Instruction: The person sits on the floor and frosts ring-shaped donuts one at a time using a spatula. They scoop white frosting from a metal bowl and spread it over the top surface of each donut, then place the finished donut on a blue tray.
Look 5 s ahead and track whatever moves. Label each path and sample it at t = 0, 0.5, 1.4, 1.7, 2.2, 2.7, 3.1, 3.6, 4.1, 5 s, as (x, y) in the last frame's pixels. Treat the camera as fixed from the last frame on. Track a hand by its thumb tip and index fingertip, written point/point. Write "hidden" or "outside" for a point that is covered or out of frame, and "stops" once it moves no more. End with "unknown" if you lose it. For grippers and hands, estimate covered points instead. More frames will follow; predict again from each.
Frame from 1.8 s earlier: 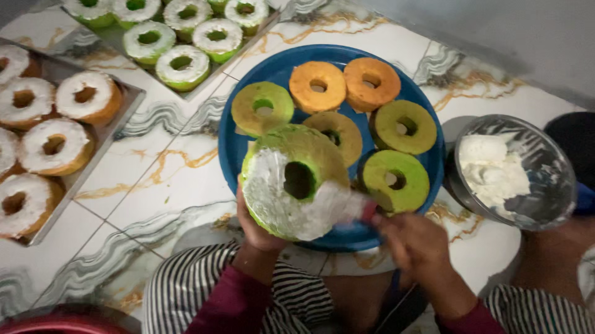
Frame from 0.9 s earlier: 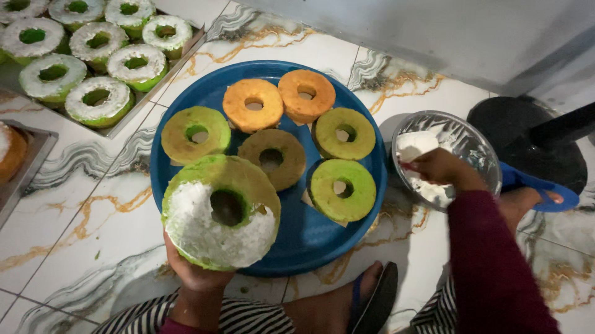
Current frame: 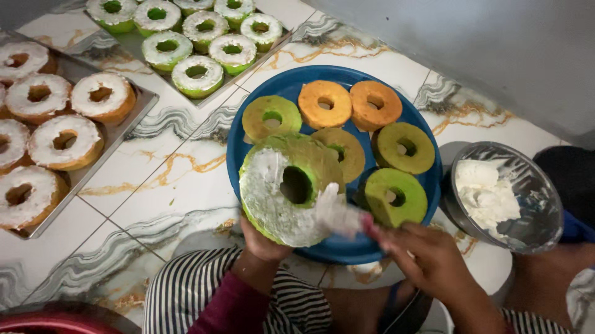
green ring donut: (292, 189) (291, 188) (283, 185) (281, 183) (307, 193) (321, 205) (321, 203) (322, 203) (323, 203) (255, 183)
red-handled spatula: (363, 224) (362, 224) (320, 247) (315, 257) (321, 249) (347, 209) (375, 173) (377, 174) (362, 182) (463, 196)
left hand: (257, 191)/(284, 170) (246, 183)/(283, 164) (234, 193)/(268, 168) (234, 196)/(265, 170) (255, 195)/(296, 177) (270, 199)/(312, 181) (269, 200)/(307, 181) (267, 200)/(308, 182) (267, 197)/(308, 181) (205, 186)/(246, 159)
right hand: (393, 245)/(382, 231) (380, 245)/(370, 240) (354, 263)/(347, 249) (345, 275)/(336, 259) (354, 265)/(348, 247) (375, 225)/(374, 224) (377, 209)/(374, 206) (381, 210)/(381, 209) (378, 213)/(378, 209) (461, 196)/(460, 201)

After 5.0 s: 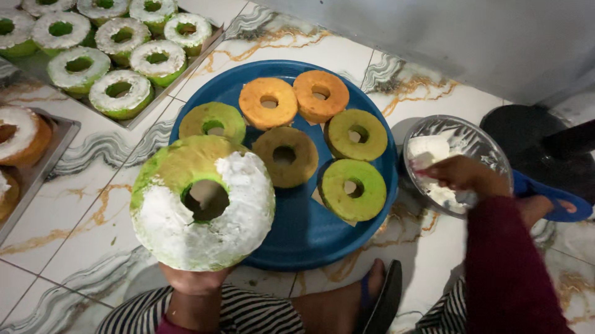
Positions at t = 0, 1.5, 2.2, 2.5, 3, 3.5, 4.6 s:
green ring donut: (203, 202) (274, 204) (286, 208) (288, 211) (291, 208) (289, 207) (291, 213)
red-handled spatula: (423, 171) (312, 182) (324, 189) (331, 195) (332, 184) (325, 179) (318, 196)
left hand: (143, 219)/(187, 178) (208, 208)/(253, 183) (220, 203)/(266, 181) (222, 204)/(271, 183) stops
right hand: (421, 171)/(421, 176) (332, 215)/(322, 200) (348, 215)/(343, 205) (350, 218)/(350, 210) (351, 214)/(350, 210) (345, 210)/(340, 204) (351, 222)/(340, 207)

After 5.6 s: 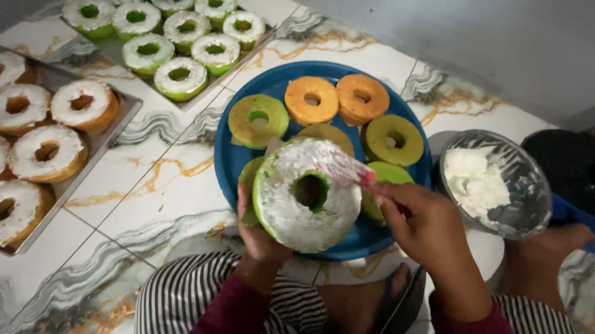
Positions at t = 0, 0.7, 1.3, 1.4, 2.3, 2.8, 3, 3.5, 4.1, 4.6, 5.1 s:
green ring donut: (307, 194) (278, 178) (304, 191) (311, 193) (325, 210) (321, 202) (318, 199) (314, 195) (312, 196) (301, 189) (302, 188)
red-handled spatula: (364, 177) (339, 219) (347, 213) (344, 190) (352, 202) (382, 158) (370, 160) (383, 162) (378, 166) (405, 179) (396, 185)
left hand: (239, 188)/(276, 164) (216, 193)/(254, 162) (243, 196)/(284, 173) (250, 193)/(290, 172) (264, 194)/(309, 183) (257, 195)/(300, 177) (254, 194)/(294, 176) (250, 193)/(293, 173) (248, 192)/(290, 171) (238, 184)/(272, 159) (238, 183)/(272, 158)
right hand: (387, 208)/(389, 196) (362, 256)/(352, 238) (365, 237)/(348, 220) (368, 217)/(358, 199) (379, 230)/(369, 217) (388, 193)/(387, 180) (382, 193)/(381, 184) (392, 192)/(389, 180) (392, 192)/(389, 179) (412, 204)/(412, 189) (406, 209)/(404, 197)

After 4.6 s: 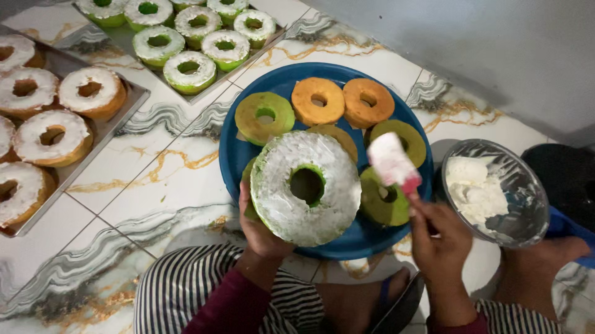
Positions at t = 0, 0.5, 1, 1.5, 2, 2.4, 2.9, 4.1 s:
green ring donut: (305, 187) (305, 187) (289, 177) (308, 188) (322, 199) (340, 230) (333, 221) (333, 217)
green ring donut: (248, 179) (248, 179) (248, 179) (248, 179) (248, 179) (248, 179) (248, 179) (327, 189)
red-handled spatula: (407, 184) (398, 189) (324, 259) (322, 227) (352, 215) (482, 230) (518, 243) (527, 242)
left hand: (243, 179)/(277, 156) (243, 178)/(277, 156) (235, 186)/(273, 160) (252, 192)/(291, 172) (267, 191)/(307, 178) (291, 212)/(328, 211) (282, 207)/(310, 206) (244, 189)/(254, 181)
right hand: (413, 208)/(413, 193) (406, 213)/(405, 201) (349, 279)/(337, 262) (344, 253)/(336, 239) (374, 236)/(358, 222) (486, 258)/(484, 243) (516, 275)/(517, 264) (518, 278)/(525, 264)

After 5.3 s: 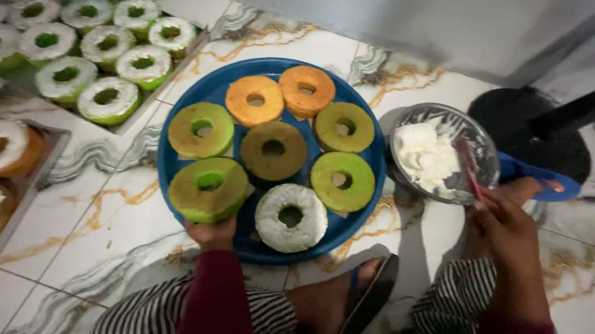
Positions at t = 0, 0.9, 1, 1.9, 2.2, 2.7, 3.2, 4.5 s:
green ring donut: (208, 189) (187, 183) (200, 184) (189, 180) (203, 184) (200, 185) (195, 181) (208, 178)
red-handled spatula: (472, 176) (441, 164) (443, 170) (336, 197) (302, 207) (336, 187) (321, 210) (282, 222)
left hand: (182, 197)/(195, 172) (161, 196)/(177, 165) (186, 201)/(193, 172) (164, 195)/(191, 157) (179, 201)/(200, 168) (173, 198)/(200, 165) (167, 201)/(191, 168) (190, 210)/(206, 183)
right hand: (476, 205)/(477, 188) (452, 167)/(442, 169) (452, 175)/(446, 183) (354, 220)/(345, 201) (316, 223)/(306, 210) (351, 211)/(343, 193) (340, 224)/(330, 207) (307, 250)/(299, 233)

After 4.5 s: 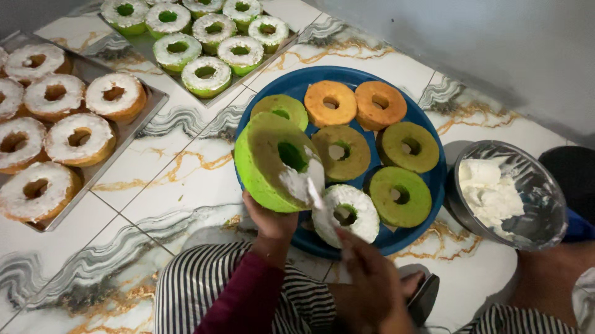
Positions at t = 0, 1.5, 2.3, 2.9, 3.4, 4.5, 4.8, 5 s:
green ring donut: (279, 162) (278, 161) (275, 163) (276, 161) (288, 164) (286, 173) stops
red-handled spatula: (330, 220) (356, 188) (339, 231) (332, 212) (337, 207) (370, 212) (339, 240) (344, 219)
left hand: (249, 188)/(266, 167) (244, 170)/(267, 148) (237, 171)/(263, 148) (269, 180)/(264, 157) (252, 178)/(278, 156) (230, 165)/(266, 143) stops
right hand: (349, 252)/(343, 234) (363, 213)/(361, 193) (361, 242)/(349, 228) (349, 241)/(339, 227) (375, 235)/(356, 218) (385, 231)/(378, 214) (354, 254)/(344, 239) (368, 247)/(363, 244)

